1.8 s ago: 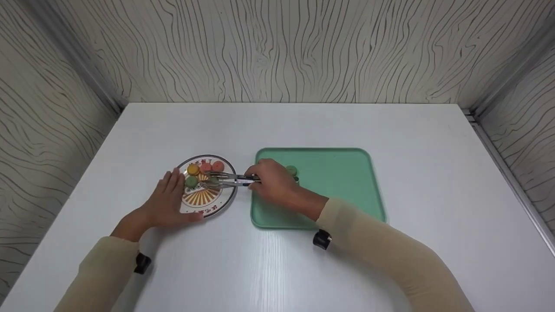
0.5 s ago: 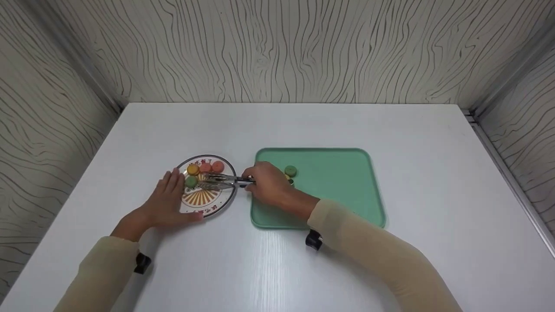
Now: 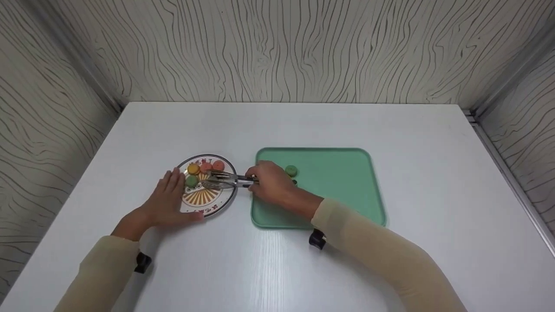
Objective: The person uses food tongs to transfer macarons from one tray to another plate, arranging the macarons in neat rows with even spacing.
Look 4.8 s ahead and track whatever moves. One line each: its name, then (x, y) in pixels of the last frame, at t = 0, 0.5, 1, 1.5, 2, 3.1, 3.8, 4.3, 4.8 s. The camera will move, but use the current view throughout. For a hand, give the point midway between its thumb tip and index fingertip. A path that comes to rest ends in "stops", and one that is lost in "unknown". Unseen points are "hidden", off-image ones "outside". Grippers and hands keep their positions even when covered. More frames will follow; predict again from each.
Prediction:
metal food tongs: (241, 180) (246, 182) (241, 181) (238, 180) (243, 180) (255, 183) (271, 179) (283, 175) (298, 171)
right hand: (255, 191) (262, 192) (255, 192) (253, 191) (258, 192) (265, 193) (281, 190) (293, 186) (306, 182)

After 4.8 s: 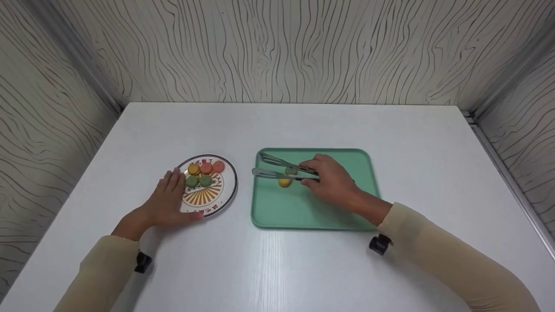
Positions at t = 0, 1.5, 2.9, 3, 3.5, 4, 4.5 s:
metal food tongs: (297, 172) (321, 171) (319, 172) (318, 172) (318, 172) (316, 171) (313, 169)
right hand: (306, 182) (332, 182) (329, 185) (329, 185) (329, 184) (328, 184) (325, 181)

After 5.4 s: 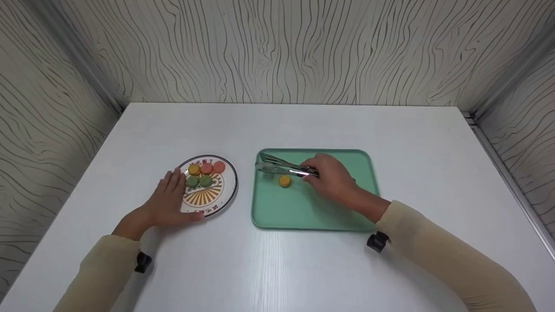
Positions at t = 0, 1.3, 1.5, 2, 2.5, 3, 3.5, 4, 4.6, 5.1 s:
metal food tongs: (298, 169) (271, 173) (266, 174) (257, 175) (251, 180) stops
green macaron: (270, 165) (242, 170) (236, 172) (228, 174) (223, 179) (223, 179) (222, 179) stops
right hand: (307, 182) (281, 185) (277, 186) (269, 187) stops

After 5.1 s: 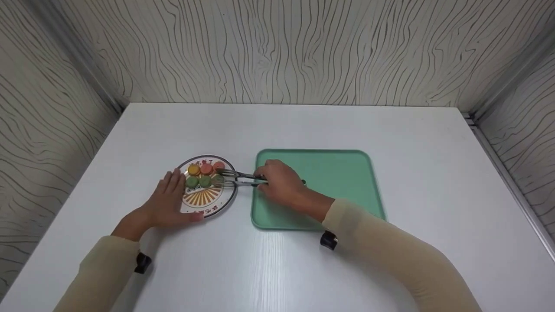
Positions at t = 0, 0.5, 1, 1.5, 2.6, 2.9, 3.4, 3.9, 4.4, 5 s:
metal food tongs: (250, 179) (253, 179) (261, 178) (273, 176) (295, 177) (301, 178) (309, 180) (313, 184) stops
right hand: (264, 190) (266, 189) (273, 188) (285, 188) (306, 188) (312, 190) (321, 192) (325, 196) stops

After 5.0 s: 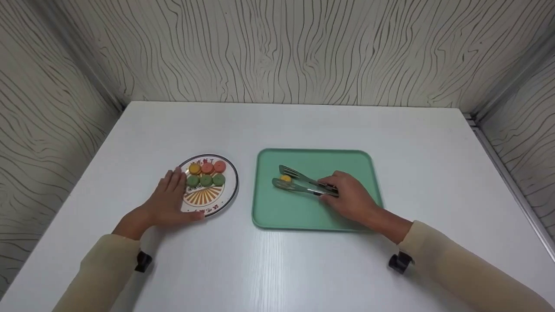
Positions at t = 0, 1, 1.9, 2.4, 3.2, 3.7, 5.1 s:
metal food tongs: (314, 185) (314, 185) (311, 184) (306, 181) (294, 178) (282, 178) (258, 184)
yellow macaron: (285, 180) (286, 179) (283, 178) (277, 176) (265, 173) (253, 175) (230, 182)
right hand: (324, 198) (325, 198) (322, 197) (318, 194) (306, 190) (295, 192) (273, 196)

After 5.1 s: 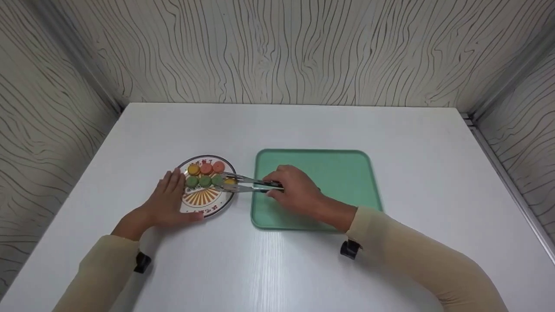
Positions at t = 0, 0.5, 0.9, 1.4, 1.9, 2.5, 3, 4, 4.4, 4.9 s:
metal food tongs: (257, 185) (248, 189) (245, 192) (245, 192) (243, 193) (242, 192) (242, 192) (244, 190) (252, 188) (265, 184)
yellow macaron: (229, 183) (219, 188) (217, 191) stops
right hand: (272, 197) (263, 201) (259, 203) (259, 203) (256, 203) (255, 202) (255, 202) (257, 201) (263, 198) (277, 196)

